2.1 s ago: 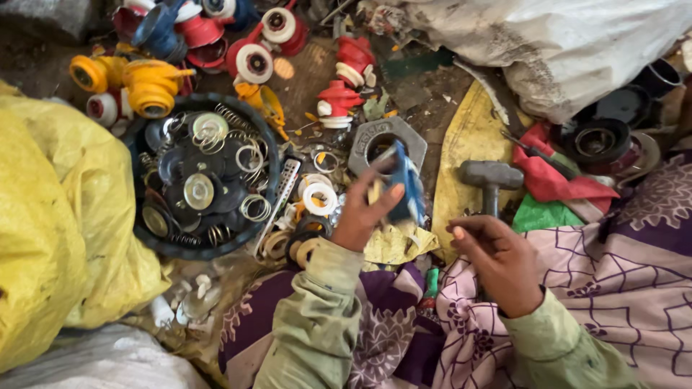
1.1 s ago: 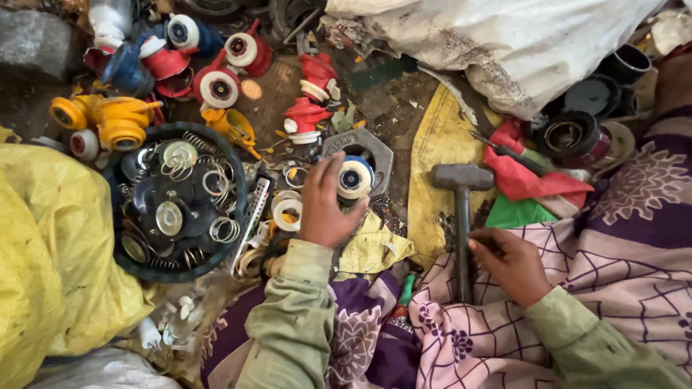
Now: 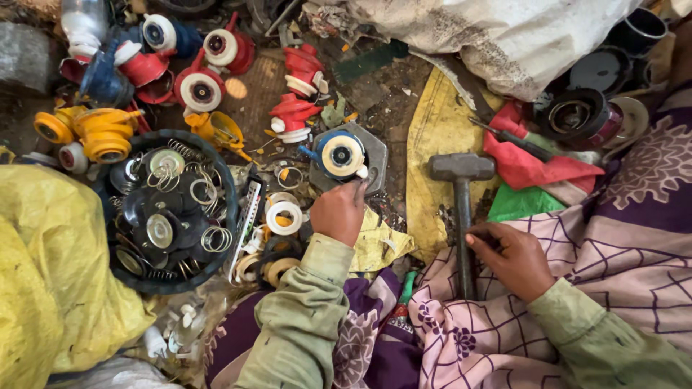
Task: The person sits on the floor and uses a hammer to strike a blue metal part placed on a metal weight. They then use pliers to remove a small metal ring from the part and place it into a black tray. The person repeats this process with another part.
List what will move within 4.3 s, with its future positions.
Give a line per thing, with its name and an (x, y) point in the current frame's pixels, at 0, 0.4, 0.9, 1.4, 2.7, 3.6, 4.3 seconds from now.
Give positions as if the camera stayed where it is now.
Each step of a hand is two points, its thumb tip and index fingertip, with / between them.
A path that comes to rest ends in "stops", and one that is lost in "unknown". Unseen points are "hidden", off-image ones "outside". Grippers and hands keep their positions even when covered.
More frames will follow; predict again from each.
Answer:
hammer: (462, 197) (462, 197) (462, 197) (462, 197) (462, 197) (466, 212) (475, 199)
left hand: (365, 187)/(361, 184) (365, 188)/(365, 181) (370, 187)/(369, 180) (354, 189)/(358, 183) (373, 220)/(367, 220) outside unknown
right hand: (469, 241)/(472, 230) (471, 241)/(473, 230) (470, 241)/(473, 231) (473, 243)/(476, 230) (469, 239)/(471, 228) (465, 242)/(472, 221) (489, 240)/(487, 222)

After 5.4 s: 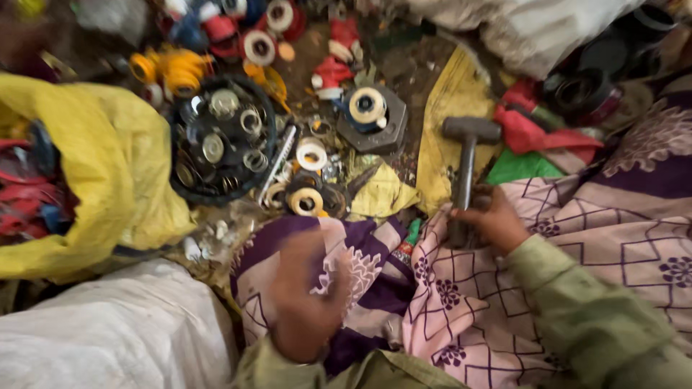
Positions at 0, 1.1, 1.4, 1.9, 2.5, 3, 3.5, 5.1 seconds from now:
blue valve body: (364, 110) (364, 110) (364, 110) (364, 110) (377, 105) (386, 119) (397, 121) (409, 114)
hammer: (468, 157) (485, 145) (485, 153) (485, 155) (482, 151) (477, 147) (487, 149) (416, 107)
left hand: (346, 246)/(332, 228) (366, 248)/(365, 225) outside (365, 199)/(356, 188) (368, 130)/(345, 86) (366, 144)/(360, 133) (383, 149)/(371, 152) (394, 148)/(391, 149)
right hand: (456, 207)/(469, 190) (489, 174)/(481, 182) (485, 179)/(478, 191) (484, 187)/(479, 202) (472, 193)/(467, 198) (468, 194)/(461, 195) (488, 174)/(477, 178) (404, 164)/(403, 153)

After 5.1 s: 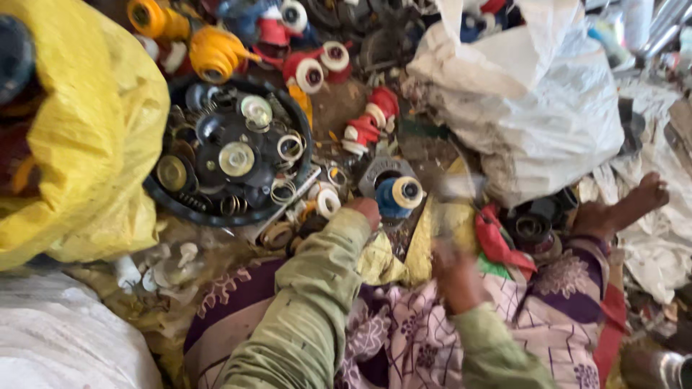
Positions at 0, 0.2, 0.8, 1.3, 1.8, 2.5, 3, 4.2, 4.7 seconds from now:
hammer: (452, 205) (436, 205) (556, 179) (500, 228) (480, 204) (649, 243) (464, 219) (677, 248) (430, 213)
right hand: (434, 249)/(435, 239) (437, 242)/(431, 261) (482, 230)/(477, 238) (498, 259)/(480, 276) (479, 231)/(467, 248) (584, 248)/(544, 244) (465, 251)/(451, 271) outside/(616, 255) (439, 240)/(431, 268)

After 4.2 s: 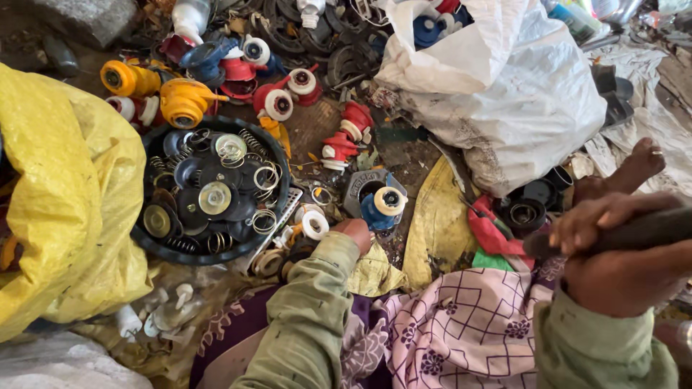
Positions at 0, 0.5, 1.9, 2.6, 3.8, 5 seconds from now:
hammer: (654, 229) (409, 218) outside (491, 198) (681, 216) (400, 209)
left hand: (371, 234)/(361, 236) (376, 232)/(363, 233) (345, 184)/(346, 171) (359, 187)/(361, 176) (348, 183)/(349, 177) (356, 190)/(351, 177)
right hand: (685, 267)/(595, 242) (422, 244)/(418, 273) (563, 224)/(521, 231) (493, 230)/(465, 249) (610, 254)/(541, 239) (395, 234)/(406, 252)

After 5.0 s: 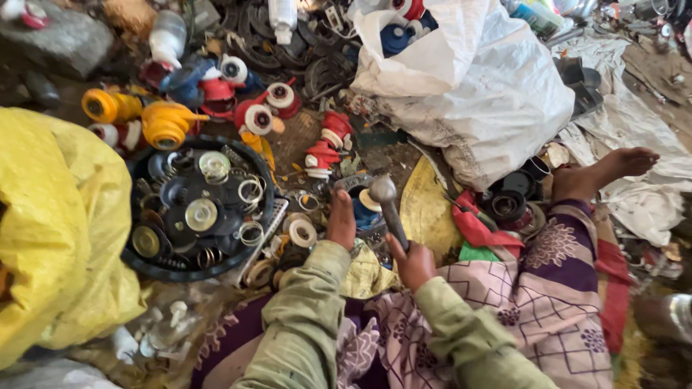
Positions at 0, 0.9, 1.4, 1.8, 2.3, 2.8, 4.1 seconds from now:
blue valve body: (364, 210) (368, 216) (369, 212) (369, 213) (365, 209) hidden (375, 259)
hammer: (390, 211) (489, 198) (420, 208) (632, 163) (399, 198) (453, 262) (429, 277)
cream plastic ring: hidden hidden hidden hidden (374, 198) (373, 207) (311, 295)
left hand: (345, 196)/(340, 185) (378, 239)/(355, 193) (382, 228)/(354, 191) (357, 194)/(335, 177) (377, 213)/(341, 186) (384, 218)/(362, 189) (288, 309)/(295, 285)
right hand: (388, 236)/(401, 253) (460, 240)/(447, 248) (430, 241)/(425, 265) (562, 240)/(511, 238) (405, 228)/(405, 256) (454, 292)/(464, 309) (427, 296)/(434, 297)

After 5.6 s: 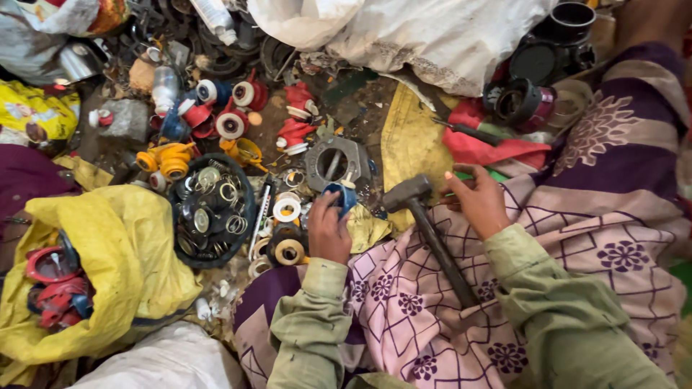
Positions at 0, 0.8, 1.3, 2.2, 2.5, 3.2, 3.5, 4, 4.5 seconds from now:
blue valve body: (341, 199) (335, 193) (338, 214) (318, 224) stops
hammer: (419, 218) (419, 218) (420, 217) (422, 219) (424, 220) (418, 227) (413, 226) (415, 246) (415, 246)
small metal ring: hidden hidden hidden hidden hidden (352, 230) (332, 248) (225, 324) (245, 294)
left hand: (345, 216)/(339, 211) (341, 204)/(342, 196) (336, 222)/(327, 216) (367, 202)/(370, 201) (368, 205)/(367, 191) (364, 229)/(361, 228) (330, 246)/(324, 241) (204, 322)/(216, 309) (213, 294)/(226, 282)
right hand: (447, 177)/(452, 170) (449, 180)/(449, 177) (432, 188)/(429, 187) (432, 194)/(431, 195) (432, 195)/(431, 196) (427, 199)/(426, 202) (428, 196)/(427, 200) (445, 182)/(446, 190) (443, 197)/(441, 197)

